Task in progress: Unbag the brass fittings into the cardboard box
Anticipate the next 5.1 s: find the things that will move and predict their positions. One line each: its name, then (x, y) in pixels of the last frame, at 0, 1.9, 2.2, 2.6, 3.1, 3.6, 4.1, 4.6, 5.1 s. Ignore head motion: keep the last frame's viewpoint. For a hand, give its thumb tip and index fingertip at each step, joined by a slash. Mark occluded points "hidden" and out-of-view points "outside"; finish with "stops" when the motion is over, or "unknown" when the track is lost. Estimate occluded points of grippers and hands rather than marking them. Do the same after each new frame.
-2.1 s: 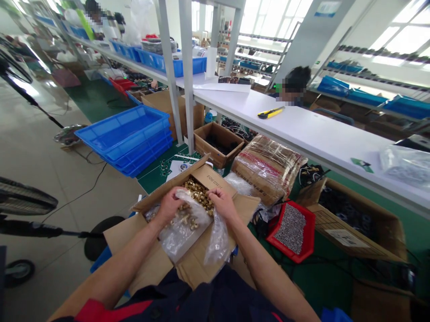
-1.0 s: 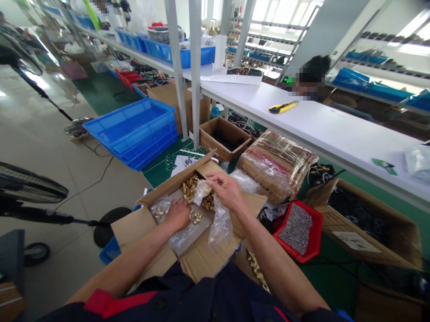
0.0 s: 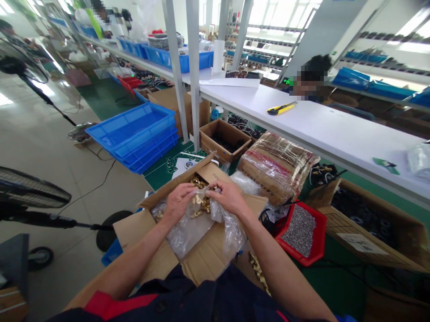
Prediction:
clear plastic bags: (215, 219) (199, 213) (205, 205) (213, 206) (219, 217) (209, 222) (209, 223) (211, 222) (222, 228)
left hand: (194, 192)/(198, 190) (182, 211)/(184, 206) (181, 215)/(183, 209) (181, 216)/(186, 212) (184, 207)/(185, 198) (193, 205)/(197, 206) (193, 196)/(193, 200) (192, 202)/(192, 201) (186, 207)/(184, 212)
right hand: (208, 192)/(208, 187) (205, 194)/(206, 194) (202, 200)/(210, 198) (214, 198)/(208, 197) (207, 191)/(208, 190) (205, 194)/(208, 194) (211, 191)/(212, 190) (210, 185)/(214, 195) (213, 195)/(211, 185)

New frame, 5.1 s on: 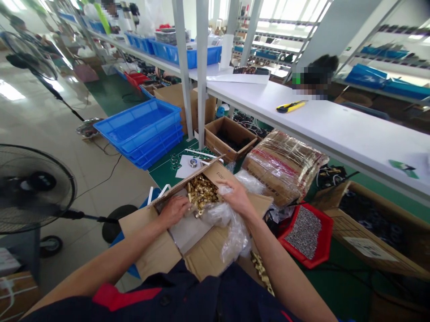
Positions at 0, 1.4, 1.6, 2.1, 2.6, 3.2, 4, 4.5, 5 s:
clear plastic bags: (227, 225) (216, 208) (222, 210) (217, 226) (204, 225) (216, 216) (209, 225) (211, 217) (208, 216)
left hand: (190, 204)/(189, 208) (187, 206)/(189, 196) (180, 211)/(181, 206) (181, 186)/(180, 188) (182, 177)/(182, 181) (182, 212)/(187, 202) (193, 193)/(197, 188) (199, 204)/(200, 187) (195, 189)/(195, 191)
right hand: (218, 193)/(216, 183) (223, 177)/(223, 180) (220, 184)/(222, 183) (206, 201)/(205, 195) (202, 196)/(202, 189) (215, 193)/(211, 194) (198, 195)/(198, 183) (208, 195)/(202, 188) (203, 202)/(200, 185)

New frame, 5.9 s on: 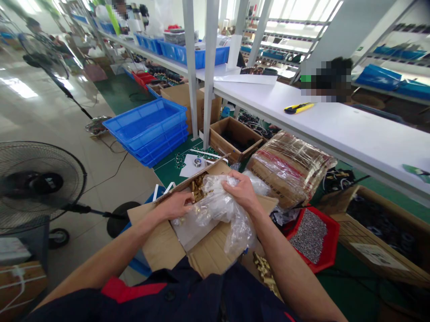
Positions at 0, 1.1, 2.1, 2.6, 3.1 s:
clear plastic bags: (222, 211) (214, 222) (240, 230) (240, 227) (258, 252)
left hand: (195, 209)/(195, 204) (202, 206)/(197, 194) (195, 197)/(191, 200) (190, 176)/(187, 179) (204, 184)/(199, 186)
right hand: (222, 181)/(227, 184) (214, 191)/(214, 193) (236, 191)/(236, 187) (237, 201)/(234, 188) (264, 211)/(244, 216)

